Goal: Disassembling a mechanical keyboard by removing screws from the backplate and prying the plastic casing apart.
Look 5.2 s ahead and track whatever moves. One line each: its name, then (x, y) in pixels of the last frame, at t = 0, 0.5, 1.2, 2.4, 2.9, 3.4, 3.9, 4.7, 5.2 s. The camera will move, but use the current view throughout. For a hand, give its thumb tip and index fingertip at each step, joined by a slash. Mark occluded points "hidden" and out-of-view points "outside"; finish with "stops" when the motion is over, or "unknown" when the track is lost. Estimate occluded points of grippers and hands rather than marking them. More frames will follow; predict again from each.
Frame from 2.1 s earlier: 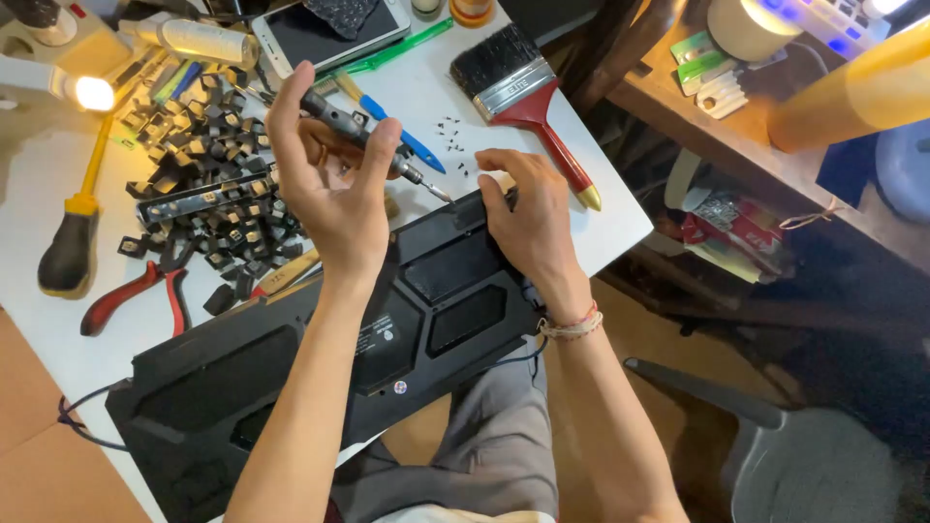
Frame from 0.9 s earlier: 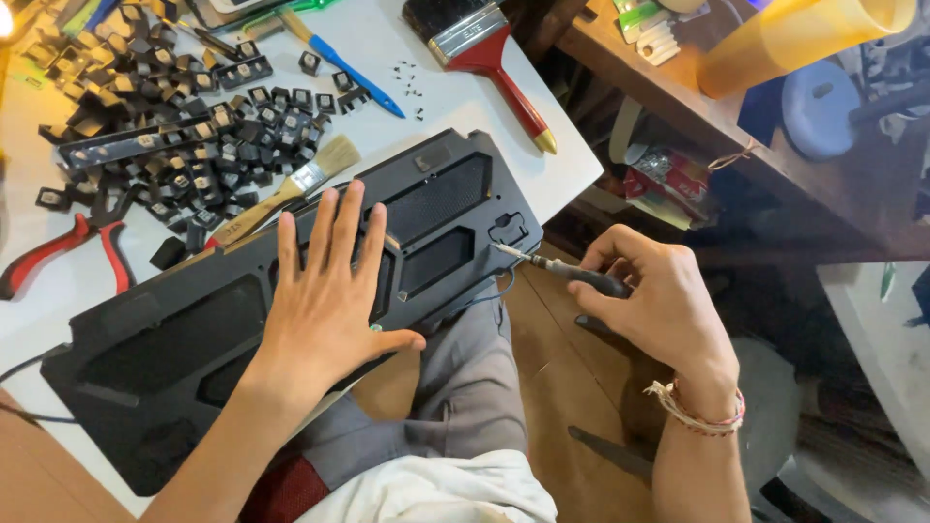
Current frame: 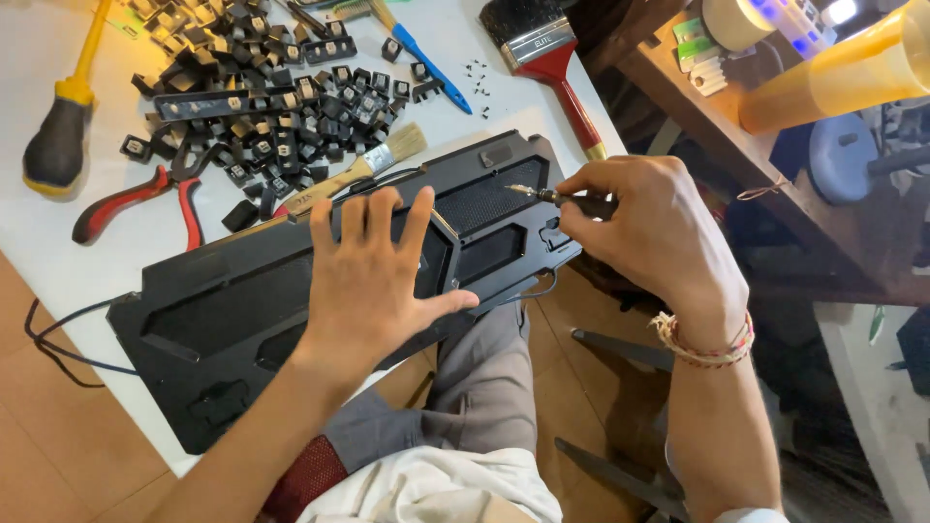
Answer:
gray precision screwdriver: (578, 203) (562, 160) (511, 161) (527, 218) (520, 220) hidden hidden (445, 243) (459, 240)
left hand: (476, 300)/(421, 191) (478, 281)/(443, 155) (478, 276)/(443, 155) (463, 286)/(431, 158) (458, 282)/(415, 164) (441, 259)/(416, 168) (437, 251)/(419, 169) (450, 239)/(444, 251) (459, 246)/(459, 245)
right hand: (573, 203)/(560, 199) (555, 163)/(548, 172) (530, 153)/(561, 149) (531, 220)/(530, 229) (535, 224)/(531, 237) (509, 240)/(522, 261) (504, 236)/(497, 280) (456, 196)/(434, 155) (468, 218)/(422, 153)

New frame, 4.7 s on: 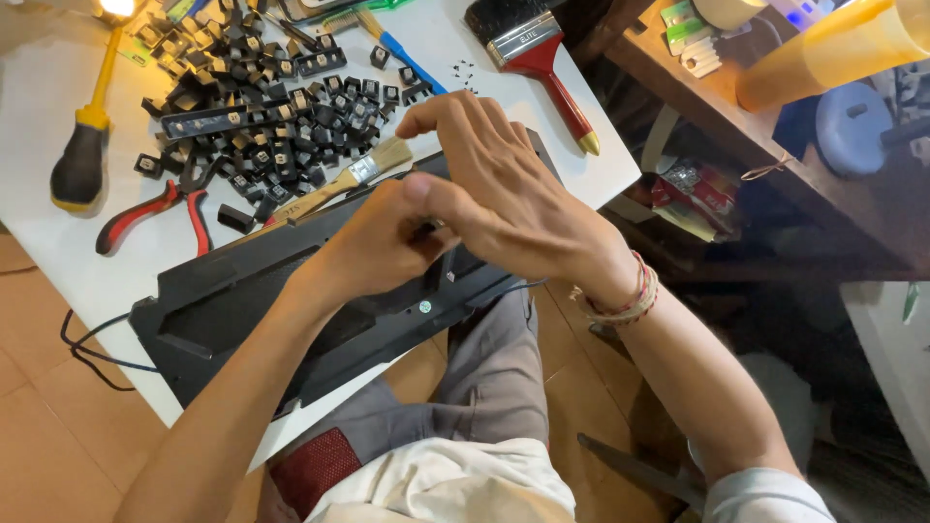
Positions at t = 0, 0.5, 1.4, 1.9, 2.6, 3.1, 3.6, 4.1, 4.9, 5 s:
gray precision screwdriver: (427, 228) (441, 225) (465, 220) (484, 219) (492, 210) (483, 210) (474, 201) (453, 201) (445, 205) (455, 209)
black keyboard casing: (356, 273) (356, 273) (396, 264) (401, 256) (403, 258) (414, 256) stops
left hand: (439, 228)/(433, 239) (449, 235)/(448, 233) (473, 227)/(467, 196) (496, 225)/(499, 202) (496, 222)/(504, 193) (485, 224)/(489, 197) (492, 213)/(480, 180) (468, 212)/(444, 164) (458, 219)/(439, 177) (471, 223)/(457, 192)
right hand: (412, 174)/(408, 144) (418, 191)/(390, 140) (519, 241)/(515, 238) (521, 242)/(515, 237) (523, 241)/(516, 236) (535, 238)/(524, 236) stops

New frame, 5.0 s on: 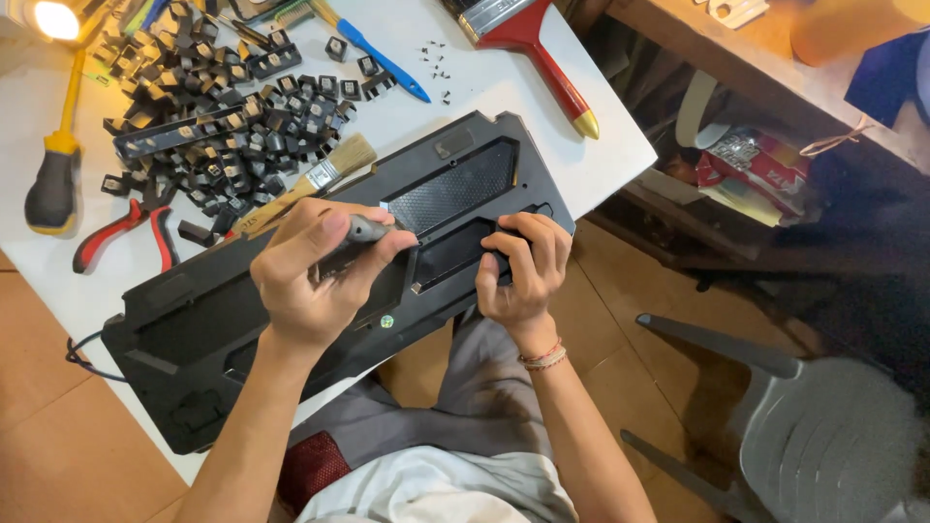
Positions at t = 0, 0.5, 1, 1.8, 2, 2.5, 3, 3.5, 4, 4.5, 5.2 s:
gray precision screwdriver: (366, 230) (385, 229) (407, 228) (343, 223) (344, 223) (356, 227) (318, 178) (301, 99) (291, 178) (329, 207) (351, 214)
black keyboard casing: (341, 278) (345, 277) (345, 278) (347, 277) (347, 277) (346, 276) (335, 274) (305, 274) (268, 286) (301, 293) (306, 309)
left hand: (404, 239)/(345, 217) (411, 249)/(422, 240) (429, 243)/(408, 211) (378, 218)/(288, 203) (378, 221)/(287, 209) (389, 226)/(302, 204) (342, 164)/(236, 147) (324, 105)/(235, 74) (305, 180)/(229, 121) (319, 182)/(286, 130) (349, 190)/(321, 141)
right hand: (495, 248)/(488, 244) (494, 249)/(488, 244) (496, 249)/(490, 244) (497, 248)/(489, 244) (496, 249)/(489, 244) (496, 249)/(489, 244) (430, 236)/(445, 209) (449, 103)/(443, 94) (378, 213)/(373, 171) (443, 157)/(465, 108) (433, 125)/(427, 153)

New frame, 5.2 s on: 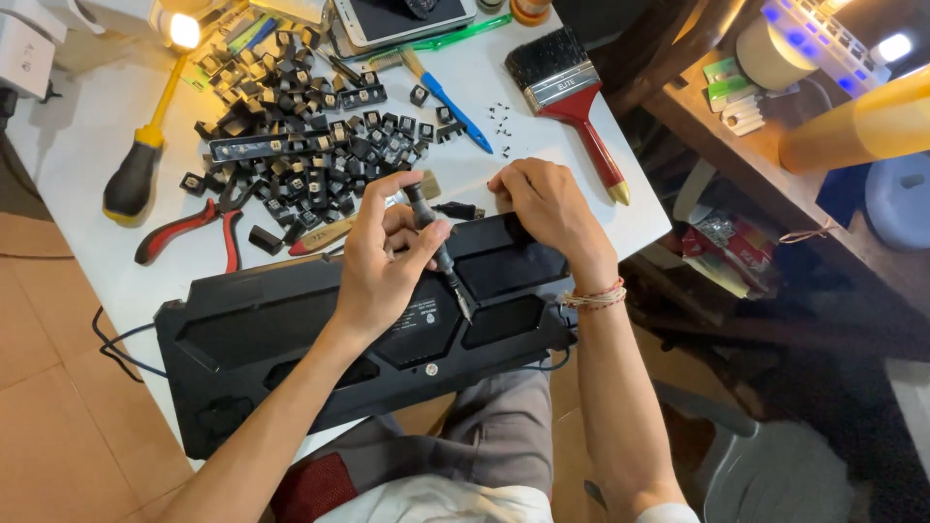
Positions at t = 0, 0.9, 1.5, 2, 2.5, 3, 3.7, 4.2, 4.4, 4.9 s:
gray precision screwdriver: (436, 244) (425, 214) (428, 216) (430, 225) (357, 325) (403, 372) (411, 363) (331, 365) (297, 356) (302, 351)
black keyboard casing: (371, 325) (377, 304) (376, 300) (383, 301) (377, 306) (384, 307) (388, 315) (389, 309) (389, 302) (398, 286)
left hand: (441, 223)/(419, 177) (421, 189)/(393, 151) (422, 192)/(394, 153) (423, 199)/(394, 155) (395, 346)/(350, 271) (408, 373)/(417, 349) (424, 368)/(427, 342) (360, 365)/(281, 334) (320, 356)/(214, 329) (326, 356)/(221, 335)
right hand: (504, 176)/(490, 198) (495, 165)/(482, 153) (504, 174)/(499, 165) (511, 223)/(498, 200) (389, 350)/(389, 334) (442, 349)/(426, 339) (434, 359)/(425, 348) (468, 343)/(442, 336) (464, 351)/(445, 357) (465, 346)/(446, 349)

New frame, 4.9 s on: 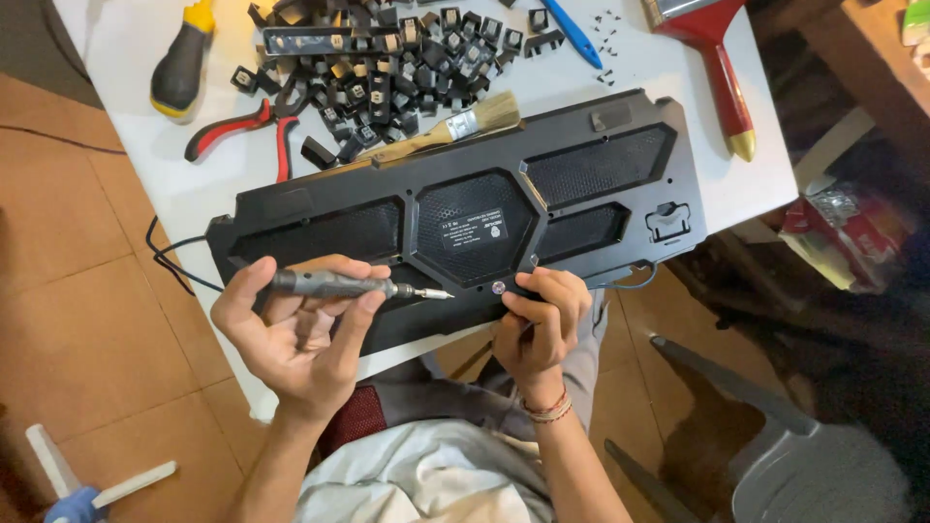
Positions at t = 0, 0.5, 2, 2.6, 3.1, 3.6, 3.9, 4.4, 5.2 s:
gray precision screwdriver: (352, 286) (375, 288) (502, 303) (498, 315) (516, 326) (504, 312) (497, 305) (488, 322) (488, 319)
left hand: (377, 295)/(266, 259) (395, 300)/(316, 284) (517, 320)/(514, 308) (522, 315)/(539, 322) (529, 328)/(541, 321) (530, 335)/(560, 333) (531, 288)/(514, 275) (521, 308)/(514, 319) (499, 321)/(492, 312)

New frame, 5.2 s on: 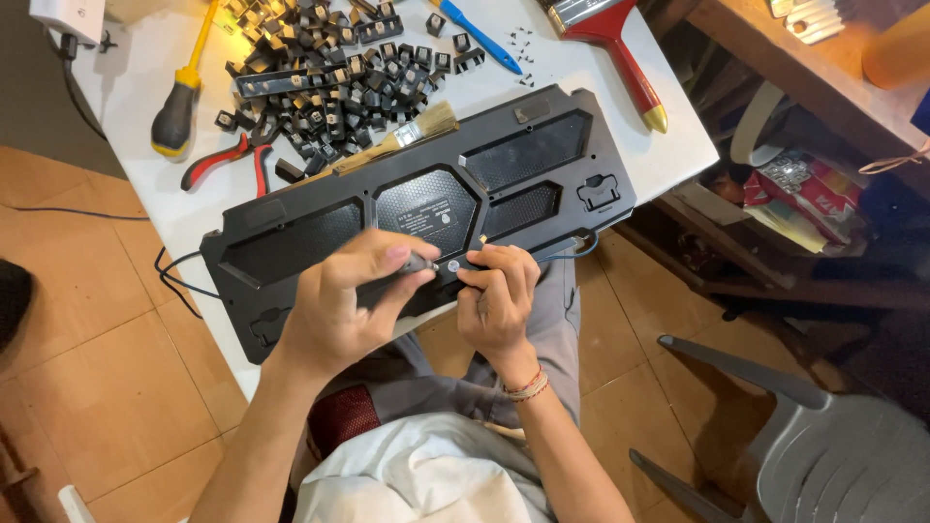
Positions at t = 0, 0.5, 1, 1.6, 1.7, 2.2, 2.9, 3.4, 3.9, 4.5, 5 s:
gray precision screwdriver: (414, 263) (425, 265) (437, 268) (434, 256) (434, 255) (438, 252) (445, 255) (439, 258) (437, 261) (400, 255) (410, 256)
left hand: (430, 270)/(411, 251) (456, 282)/(480, 269) (449, 272)/(456, 252) (452, 271)/(465, 259) (455, 257)/(443, 237) (452, 259)/(448, 231) (460, 266)/(456, 242) (457, 267)/(441, 241) (443, 274)/(435, 248) (428, 265)/(377, 238) (441, 278)/(389, 236)

